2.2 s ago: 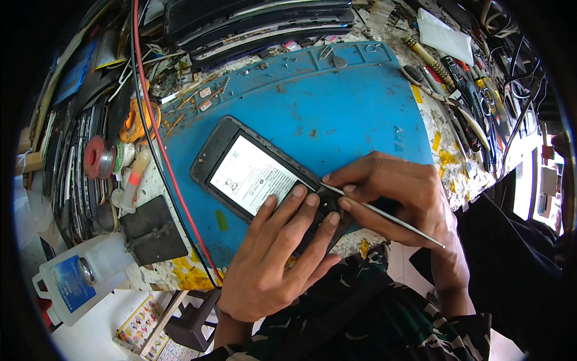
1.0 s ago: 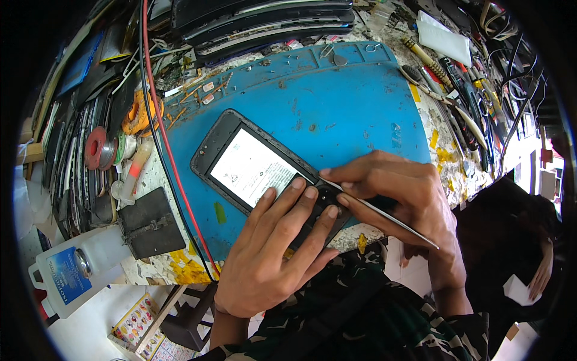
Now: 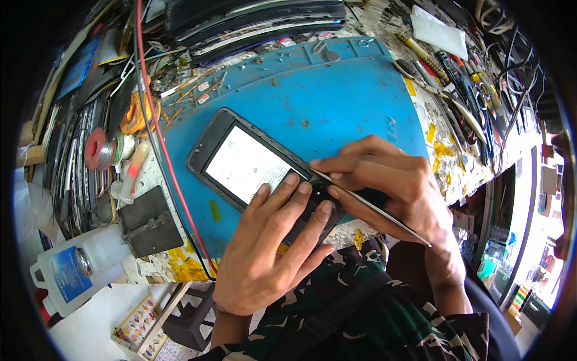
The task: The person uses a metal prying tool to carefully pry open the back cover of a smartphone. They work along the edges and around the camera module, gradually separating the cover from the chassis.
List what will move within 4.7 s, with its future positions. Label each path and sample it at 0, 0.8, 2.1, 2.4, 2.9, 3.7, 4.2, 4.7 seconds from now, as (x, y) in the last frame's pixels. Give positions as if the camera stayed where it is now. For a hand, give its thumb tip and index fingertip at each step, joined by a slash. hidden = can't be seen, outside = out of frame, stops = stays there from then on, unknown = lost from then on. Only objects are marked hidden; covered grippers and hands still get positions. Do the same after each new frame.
metal tweezers: (371, 206) (359, 192) (424, 224) (374, 202) (328, 209) (423, 250) (397, 265) (372, 202)
left hand: (326, 247)/(331, 205) (332, 249)/(322, 202) (359, 292)/(357, 282) (350, 290)/(320, 292) (314, 275)/(286, 277) (310, 263)/(287, 259) (320, 271)/(319, 264) (337, 257)/(304, 187)
right hand: (333, 187)/(334, 182) (324, 178)/(328, 167) (384, 232)/(386, 215) (339, 189)/(343, 174) (316, 193)/(324, 166) (363, 259)/(368, 229) (354, 294)/(364, 272) (339, 203)/(352, 186)

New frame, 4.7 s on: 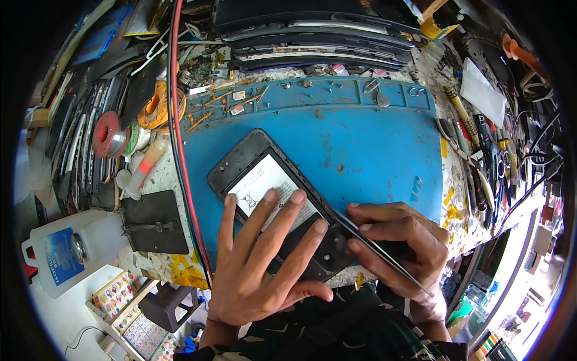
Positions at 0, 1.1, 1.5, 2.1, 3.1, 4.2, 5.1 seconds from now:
metal tweezers: (382, 254) (377, 254) (371, 251) (374, 252) (377, 249) (369, 242) (364, 230)
left hand: (336, 291)/(323, 225) (344, 306)/(329, 229) (342, 306)/(327, 225) (341, 304)/(326, 223) (342, 301)/(328, 222) (340, 300)/(328, 222) (341, 298)/(334, 219)
right hand: (352, 246)/(368, 236) (347, 242)/(367, 245) (347, 236)/(366, 239) (344, 234)/(363, 239) (346, 233)/(366, 235) (339, 220)/(358, 227) (339, 212)/(357, 221)

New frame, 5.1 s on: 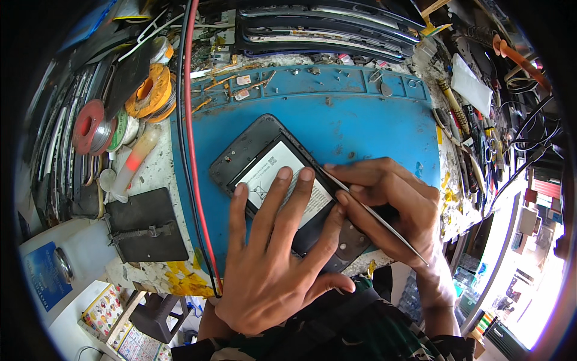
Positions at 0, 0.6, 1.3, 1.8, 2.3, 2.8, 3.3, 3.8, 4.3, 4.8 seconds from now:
metal tweezers: (375, 216) (378, 209) (376, 205) (370, 203) (370, 204) (378, 210) (373, 198) (392, 227) (376, 209) (390, 228)
left hand: (353, 288)/(341, 208) (353, 285)/(344, 206) (353, 285)/(341, 205) (352, 285)/(342, 203) (352, 282)/(340, 201) (352, 281)/(342, 198) (351, 281)/(346, 198) (349, 282)/(341, 199) (348, 281)/(336, 197) (349, 284)/(334, 196)
right hand: (348, 200)/(368, 207) (343, 191)/(364, 197) (341, 193)/(361, 195) (337, 189)/(349, 189) (340, 187)/(338, 174) (340, 184)/(332, 158) (342, 184)/(332, 158) (358, 204)/(358, 197) (349, 199)/(344, 178) (362, 212)/(361, 200)

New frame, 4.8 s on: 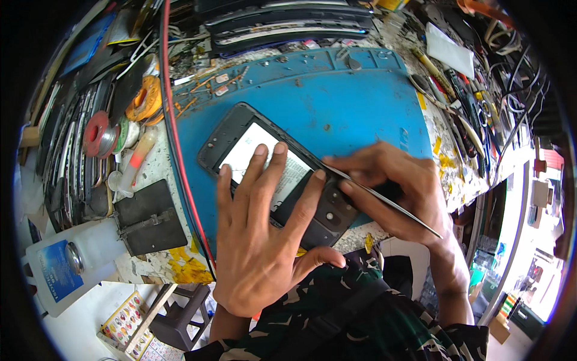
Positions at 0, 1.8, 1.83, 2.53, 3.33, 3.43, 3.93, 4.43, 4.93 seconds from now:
metal tweezers: (382, 199) (370, 194) (372, 195) (399, 202) (416, 201) (394, 205) (353, 177) (352, 166) (365, 168)
left hand: (347, 263)/(319, 172) (347, 264)/(316, 176) (348, 264)/(317, 176) (334, 245)/(308, 183) (349, 308)/(323, 305) (351, 309)/(319, 303) (331, 277)/(293, 186) (333, 277)/(307, 190) (337, 278)/(314, 192)
right hand: (351, 186)/(348, 174) (333, 180)/(327, 163) (333, 180)/(327, 164) (354, 202)/(375, 196) (384, 189)/(397, 180) (367, 189)/(383, 178) (320, 159)/(354, 146) (303, 148)/(342, 139) (302, 140)/(347, 138)

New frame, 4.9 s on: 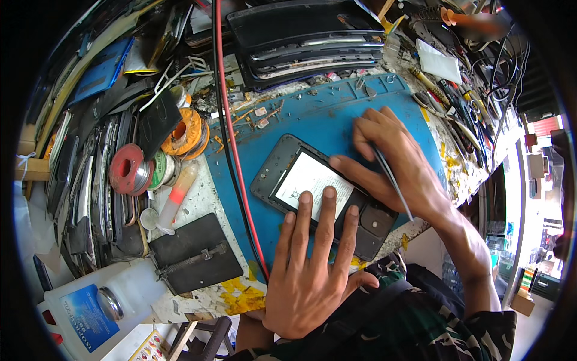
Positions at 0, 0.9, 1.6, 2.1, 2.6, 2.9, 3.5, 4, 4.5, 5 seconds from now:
metal tweezers: (392, 180) (397, 182) (388, 169) (367, 153) (387, 162) (477, 187) (479, 241) (464, 257) (442, 267) (414, 166)
left hand: (382, 278)/(352, 207) (386, 290)/(353, 212) (390, 290)/(352, 208) (384, 284)/(346, 203) (343, 225)/(313, 191) (306, 195)/(288, 177) (327, 220)/(331, 227) (393, 290)/(410, 276) (378, 285)/(384, 276) (382, 265)/(334, 203)
right hand: (336, 163)/(374, 157) (334, 158)/(373, 156) (326, 152)/(363, 143) (307, 146)/(337, 134) (349, 140)/(372, 131) (447, 161)/(466, 168) (482, 257)/(452, 227) (494, 261)/(431, 279) (429, 287)/(420, 272) (389, 192)/(385, 169)

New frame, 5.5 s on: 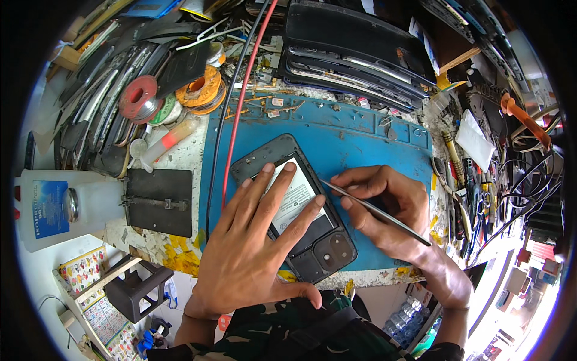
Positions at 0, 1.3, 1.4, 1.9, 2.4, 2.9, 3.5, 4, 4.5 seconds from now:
metal tweezers: (376, 211) (363, 215) (366, 220) (364, 220) (365, 210) (359, 209) (359, 211) (351, 194) (353, 198)
right hand: (343, 205)/(349, 193) (336, 205)/(350, 206) (337, 205)/(351, 206) (336, 204)/(349, 203) (335, 197)/(349, 197) (329, 194)/(341, 191) (329, 194)/(336, 189) (327, 182)/(335, 178) (328, 186)/(330, 175)

